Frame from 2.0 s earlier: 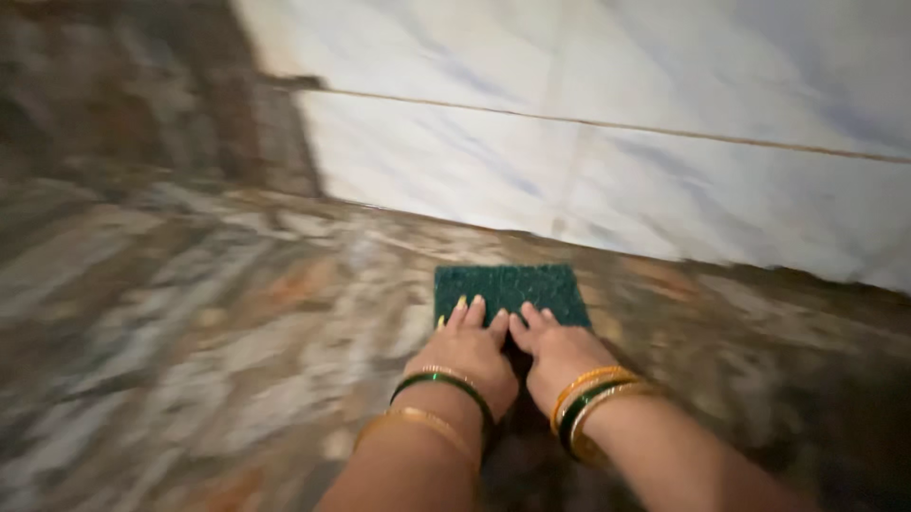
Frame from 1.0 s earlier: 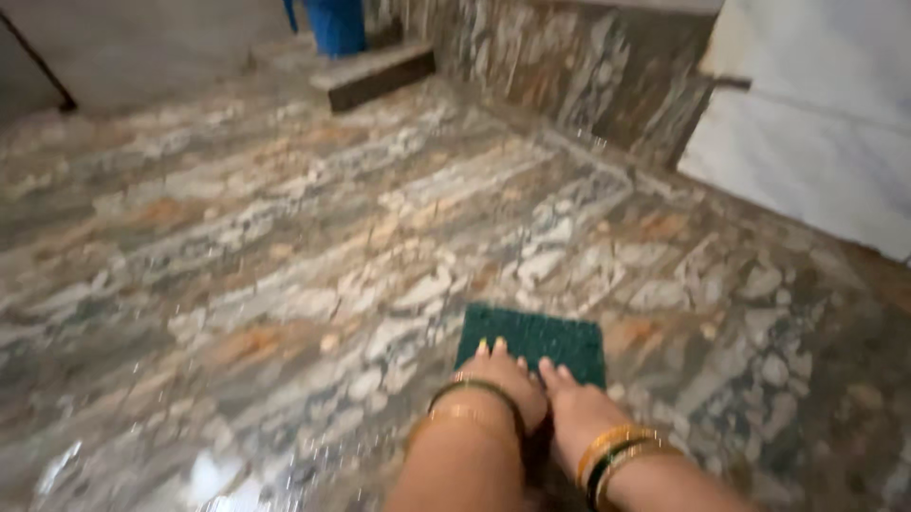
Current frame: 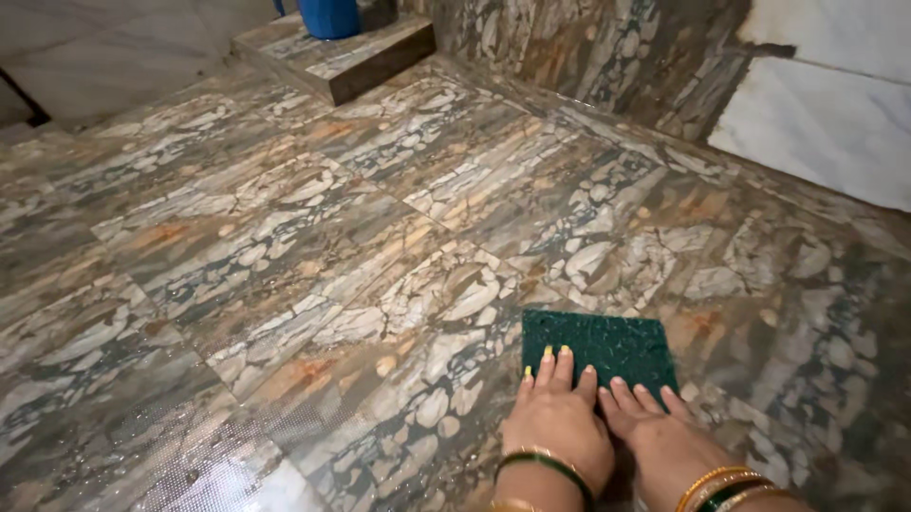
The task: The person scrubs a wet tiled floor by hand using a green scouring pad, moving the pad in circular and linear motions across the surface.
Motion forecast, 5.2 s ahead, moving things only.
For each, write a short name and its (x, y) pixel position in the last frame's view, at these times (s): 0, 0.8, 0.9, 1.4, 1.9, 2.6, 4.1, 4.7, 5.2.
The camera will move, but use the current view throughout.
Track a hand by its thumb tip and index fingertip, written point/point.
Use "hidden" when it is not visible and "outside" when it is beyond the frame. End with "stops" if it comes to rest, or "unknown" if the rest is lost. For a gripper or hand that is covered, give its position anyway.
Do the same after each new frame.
green scouring pad: (598, 360) (377, 413) (383, 368) (361, 421) (369, 353) (360, 480) outside outside outside
left hand: (595, 413)/(583, 365) (397, 482)/(370, 425) (400, 427)/(374, 385) (383, 474)/(353, 426) (385, 391)/(372, 353) outside/(361, 494) outside outside outside
right hand: (638, 456)/(607, 391) (464, 465)/(411, 430) (442, 414)/(404, 381) (429, 486)/(388, 431) (424, 403)/(388, 367) outside/(387, 488) outside outside outside

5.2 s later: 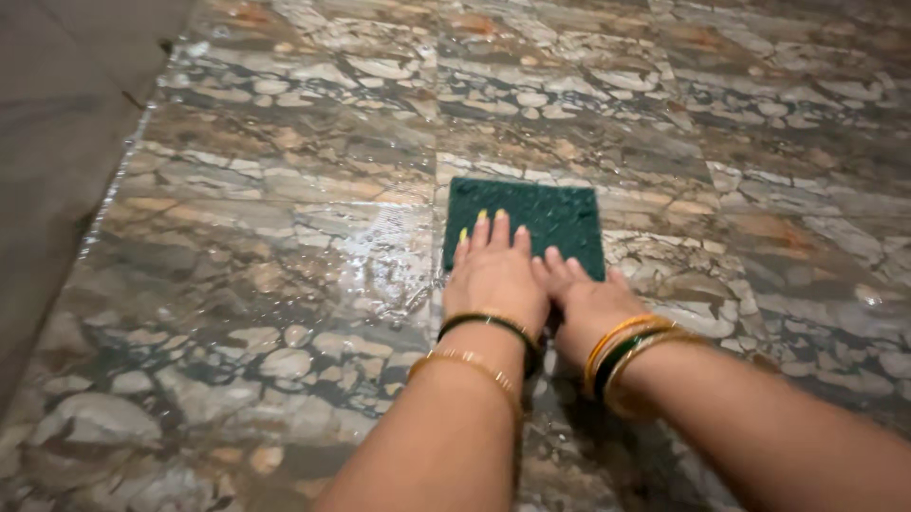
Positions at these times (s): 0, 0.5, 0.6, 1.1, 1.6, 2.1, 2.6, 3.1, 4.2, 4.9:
green scouring pad: (522, 230) (566, 204) (555, 199) (277, 305) (367, 244) (173, 310) (172, 337) (268, 219) (277, 196) (102, 374)
left hand: (533, 263)/(522, 228) (570, 234)/(557, 203) (563, 229)/(548, 200) (294, 349)/(276, 307) (410, 301)/(374, 248) (219, 347)/(202, 316) (220, 376)/(195, 331) (289, 255)/(270, 228) (299, 223)/(286, 198) (174, 384)/(128, 354)
right hand: (569, 326)/(536, 255) (594, 300)/(579, 240) (580, 294)/(569, 227) (309, 366)/(306, 330) (420, 300)/(399, 266) (240, 344)/(234, 331) (252, 372)/(244, 352) (290, 237)/(311, 233) (302, 213)/(312, 207) (165, 369)/(137, 363)

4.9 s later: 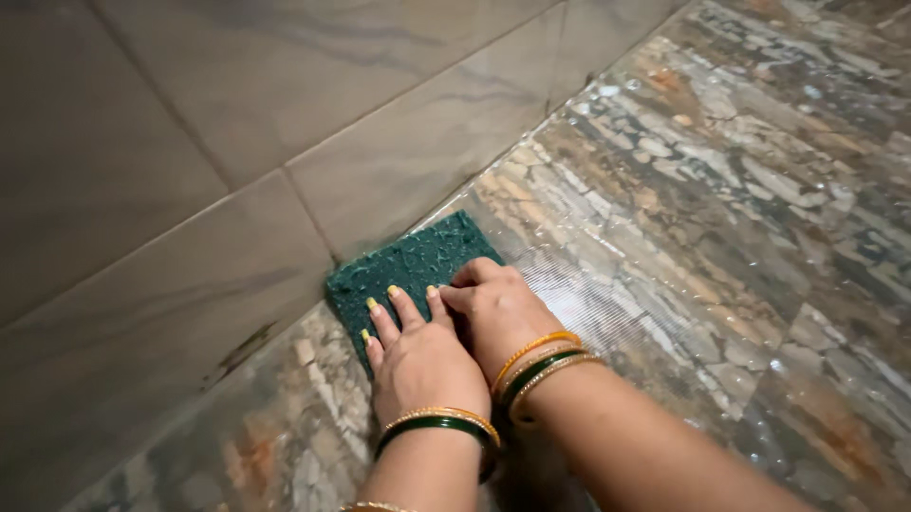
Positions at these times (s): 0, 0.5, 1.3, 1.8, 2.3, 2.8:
green scouring pad: (417, 287) (626, 254) (444, 268) (449, 279) (442, 327) outside
left hand: (447, 330)/(431, 283) (625, 289)/(621, 258) (457, 318)/(455, 279) (447, 395)/(465, 303) (471, 412)/(456, 342) outside
right hand: (457, 317)/(441, 297) (633, 286)/(632, 276) (467, 293)/(468, 286) (484, 316)/(477, 299) (475, 354)/(466, 336) outside

